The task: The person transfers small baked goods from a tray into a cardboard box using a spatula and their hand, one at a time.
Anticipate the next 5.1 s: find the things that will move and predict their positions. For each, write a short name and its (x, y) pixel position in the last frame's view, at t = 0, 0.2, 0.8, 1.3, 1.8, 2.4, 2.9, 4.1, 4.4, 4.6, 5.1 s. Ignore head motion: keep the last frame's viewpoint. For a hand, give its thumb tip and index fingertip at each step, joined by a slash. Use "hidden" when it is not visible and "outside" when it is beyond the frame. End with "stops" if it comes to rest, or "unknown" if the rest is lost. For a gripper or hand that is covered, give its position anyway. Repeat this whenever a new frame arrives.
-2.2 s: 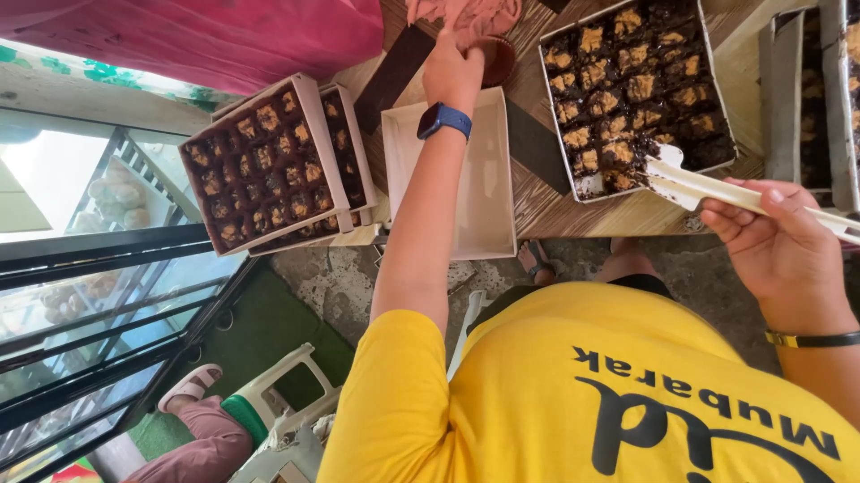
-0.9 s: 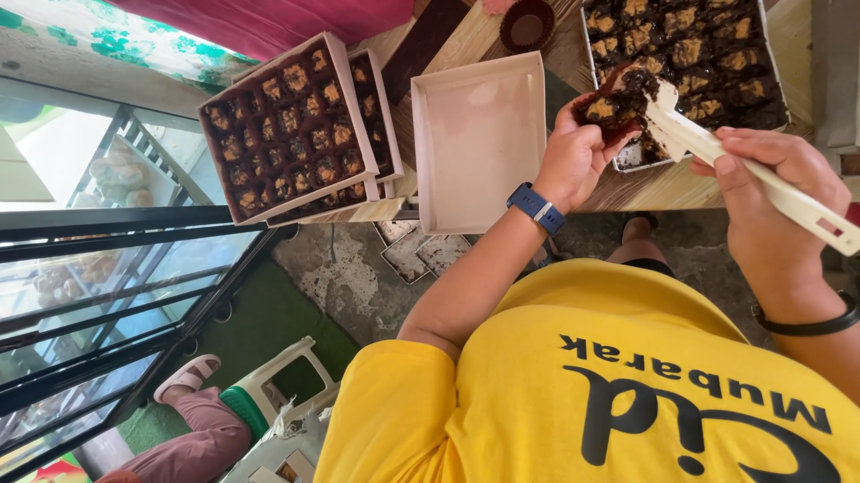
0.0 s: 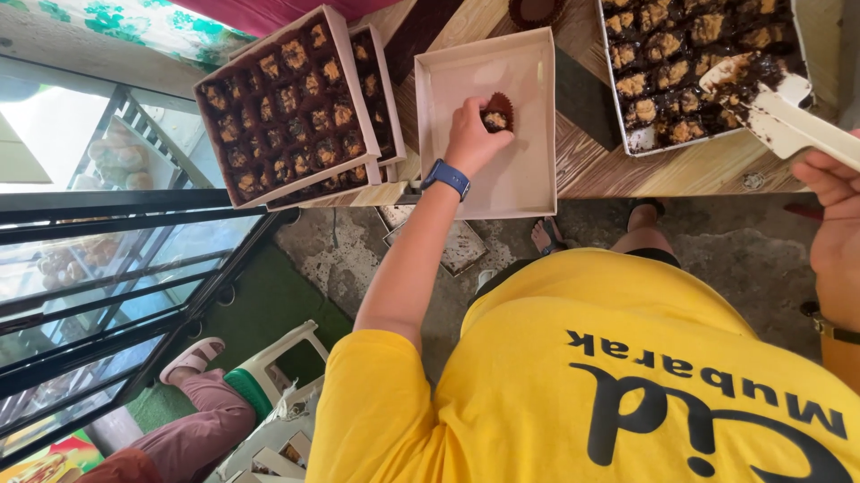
white plastic spatula: (800, 125) (795, 128) (796, 108) (797, 96) (806, 65) (798, 83) (809, 126) (851, 138) (849, 132) (849, 131) (823, 110)
brown paper cup: (497, 114) (499, 119) (457, 195) (455, 189) (454, 182) stops
crumb-topped brownie piece: (496, 119) hidden hidden hidden (453, 183) stops
brown paper cup: hidden hidden hidden hidden hidden hidden hidden outside outside outside (663, 59)
crumb-topped brownie piece: hidden hidden hidden hidden (687, 120) (687, 120) (675, 116) (736, 73) (731, 73) (720, 74) (685, 56)
left hand: (512, 134)/(488, 101) (501, 143)/(512, 86) (460, 207)/(458, 195) (479, 208)/(479, 161) (638, 149)/(617, 116) (630, 151)/(604, 118) (628, 146)/(653, 109) outside outside outside (637, 81)/(662, 17)
right hand: outside/(851, 138) (846, 216)/(840, 149) unknown

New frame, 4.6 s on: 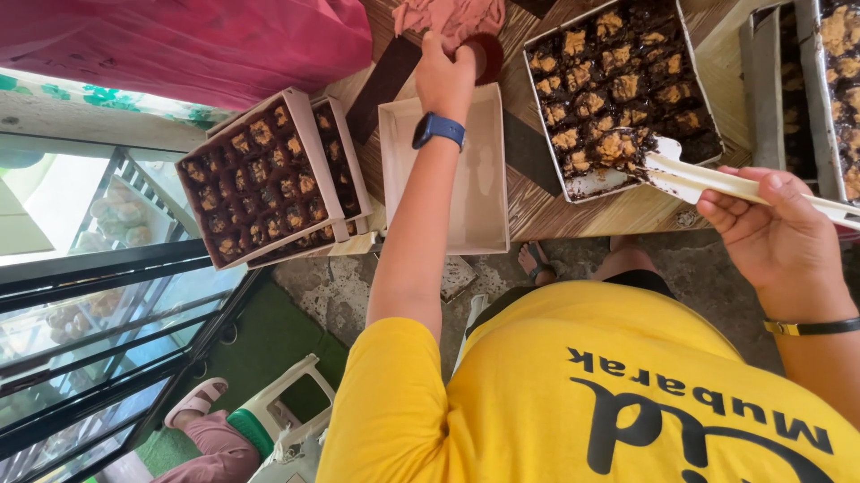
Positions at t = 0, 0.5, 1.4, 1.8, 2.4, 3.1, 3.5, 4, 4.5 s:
white plastic spatula: (739, 188) (705, 177) (669, 162) (690, 156) (692, 175) (698, 179) stops
brown paper cup: (480, 58) (578, 126) (555, 140) (496, 141) (466, 148) stops
crumb-topped brownie piece: (617, 148) (583, 135) (548, 144) (495, 145) (469, 151) stops
left hand: (458, 53)/(450, 55) (559, 145)/(569, 94) (550, 172)/(539, 137) (486, 147)/(487, 135) (439, 147)/(439, 148) (441, 147)/(445, 143) (438, 151)/(444, 148) (430, 142)/(446, 144) (439, 154)/(448, 140)
right hand: (761, 178)/(740, 175) (729, 169)/(712, 168) (707, 159)/(698, 149) (740, 161)/(729, 157) (733, 179)/(724, 175) (738, 182)/(728, 180) (740, 182)/(728, 178) (744, 181)/(731, 176) (754, 183)/(738, 181)

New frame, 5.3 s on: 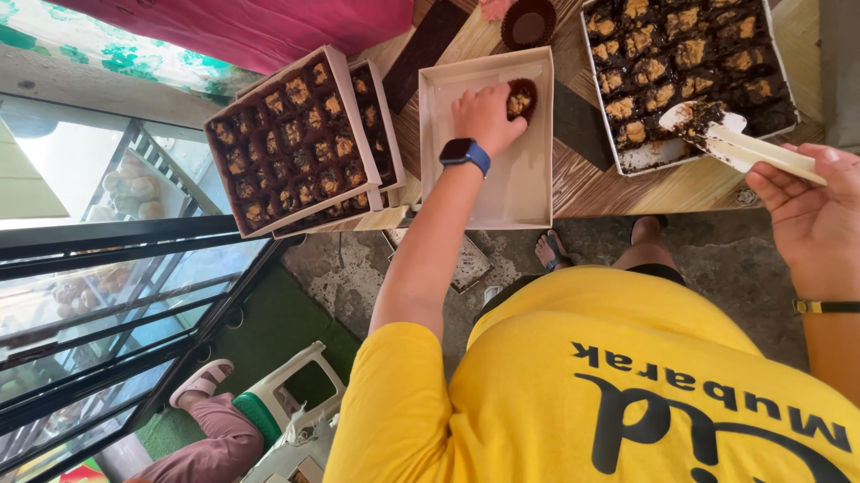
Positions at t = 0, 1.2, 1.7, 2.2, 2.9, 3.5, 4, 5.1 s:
white plastic spatula: (755, 152) (762, 140) hidden hidden (828, 94) (811, 130) (798, 180) (788, 165)
brown paper cup: (519, 101) (498, 194) (487, 199) (485, 204) (481, 211) stops
crumb-topped brownie piece: (517, 103) hidden hidden hidden (480, 212) stops
brown paper cup: hidden (504, 192) (506, 175) (528, 173) (624, 200) (612, 192) (628, 199) (626, 161)
crumb-topped brownie piece: hidden hidden hidden hidden (712, 145) (712, 145) (700, 150) (689, 138)
left hand: (520, 117)/(507, 97) (488, 171)/(518, 162) (497, 165)/(495, 156) (515, 155)/(511, 154) (617, 177)/(628, 176) (605, 171)/(615, 173) (626, 167)/(627, 173) (611, 142)/(605, 137)
right hand: (817, 155)/(800, 151) (836, 169)/(803, 138) unknown

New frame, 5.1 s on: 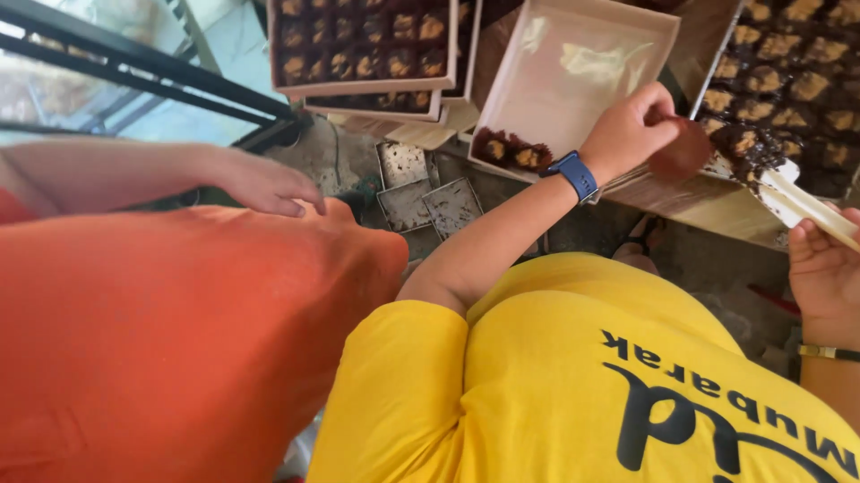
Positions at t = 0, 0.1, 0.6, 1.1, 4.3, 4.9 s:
white plastic spatula: (804, 207) (801, 189) (751, 146) (712, 108) outside outside
brown paper cup: (680, 149) (640, 117) (625, 131) (586, 137) hidden (557, 135)
crumb-topped brownie piece: (743, 146) (730, 137) (643, 123) (598, 130) hidden (561, 133)
left hand: (674, 124)/(669, 118) (630, 104)/(648, 87) (621, 144)/(634, 82) (598, 160)/(601, 105) (622, 158)/(629, 113) (663, 157)/(676, 85)
right hand: (855, 226)/(844, 210) (853, 210)/(846, 196) (819, 137)/(791, 136) (763, 82)/(744, 84) outside (839, 133)/(831, 162)

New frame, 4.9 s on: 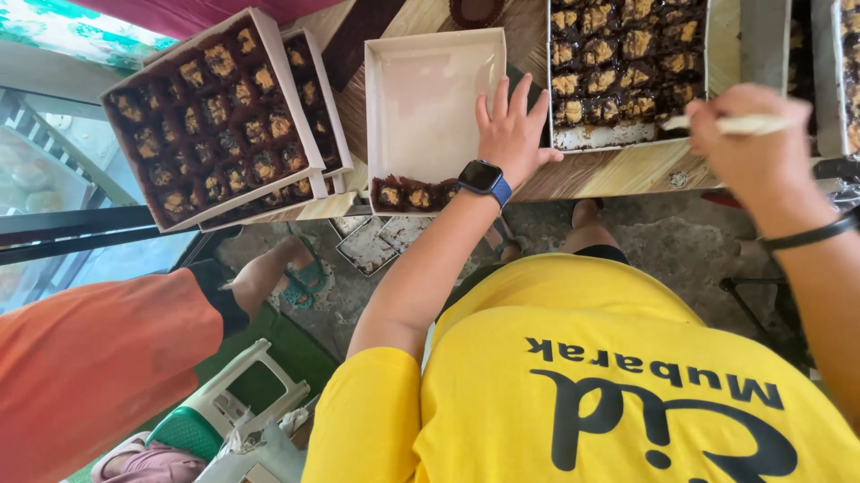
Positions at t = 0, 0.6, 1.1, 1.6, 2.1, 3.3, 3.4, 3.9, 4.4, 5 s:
white plastic spatula: (732, 125) (728, 80) (765, 91) (767, 103) (765, 112) (748, 127) (740, 127) (726, 164) (727, 180) (706, 184)
left hand: (561, 159)/(545, 93) (555, 155)/(545, 84) (554, 154)/(544, 82) (555, 155)/(544, 83) (554, 156)/(543, 84) (548, 157)/(536, 86) (549, 155)/(536, 85) (552, 156)/(539, 86) (596, 158)/(612, 125) (461, 6)/(462, 5)
right hand: (694, 108)/(697, 136) (706, 75)/(702, 85) (773, 71)/(764, 70) (729, 98)/(722, 105) (811, 87)/(789, 92) (801, 126)/(767, 116) (776, 117)/(757, 114) (737, 151)/(740, 156) (733, 166)/(725, 173) (735, 180)/(716, 181)

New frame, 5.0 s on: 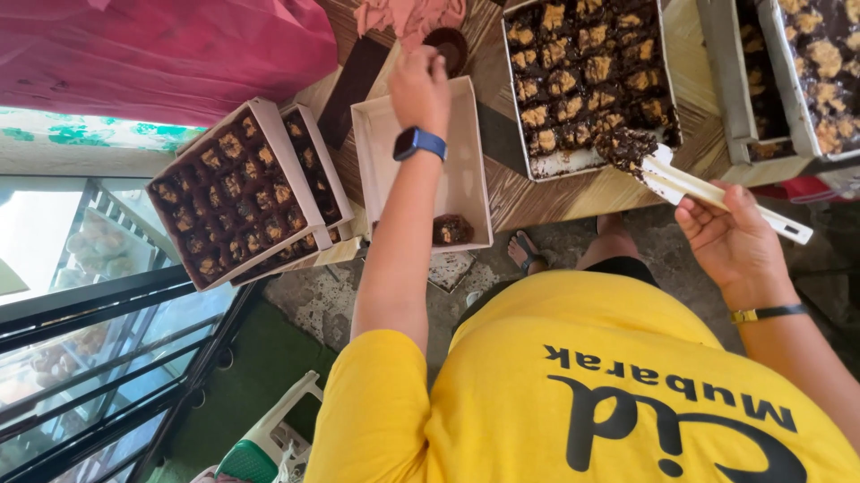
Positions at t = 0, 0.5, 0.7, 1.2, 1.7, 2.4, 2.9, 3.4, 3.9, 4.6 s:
white plastic spatula: (701, 192) (696, 172) (698, 170) (673, 154) (666, 178) (647, 185) (685, 137) (693, 132) (693, 142) (682, 142)
brown paper cup: (445, 51) (444, 60) (443, 57) (544, 101) (542, 120) (545, 115) (488, 120) (444, 160) (455, 162) (477, 213)
dark chocolate brownie piece: (623, 148) (598, 126) (589, 127) (557, 113) (535, 135) (539, 128) (478, 127) (440, 163) (450, 167) (469, 219)
left hand: (436, 59)/(437, 57) (422, 61)/(413, 64) (415, 56)/(413, 59) (526, 110)/(525, 68) (543, 147)/(541, 100) (544, 148)/(539, 111) (489, 142)/(471, 115) (461, 181)/(411, 136) (450, 174)/(462, 145) (469, 223)/(482, 185)
right hand: (731, 186)/(713, 187) (727, 164)/(708, 162) (735, 164)/(698, 155) (700, 153)/(677, 141) (661, 168)/(650, 155) (648, 184)/(645, 172) (744, 154)/(724, 136) (753, 158)/(735, 137) (766, 187)/(737, 149) (749, 195)/(722, 157)

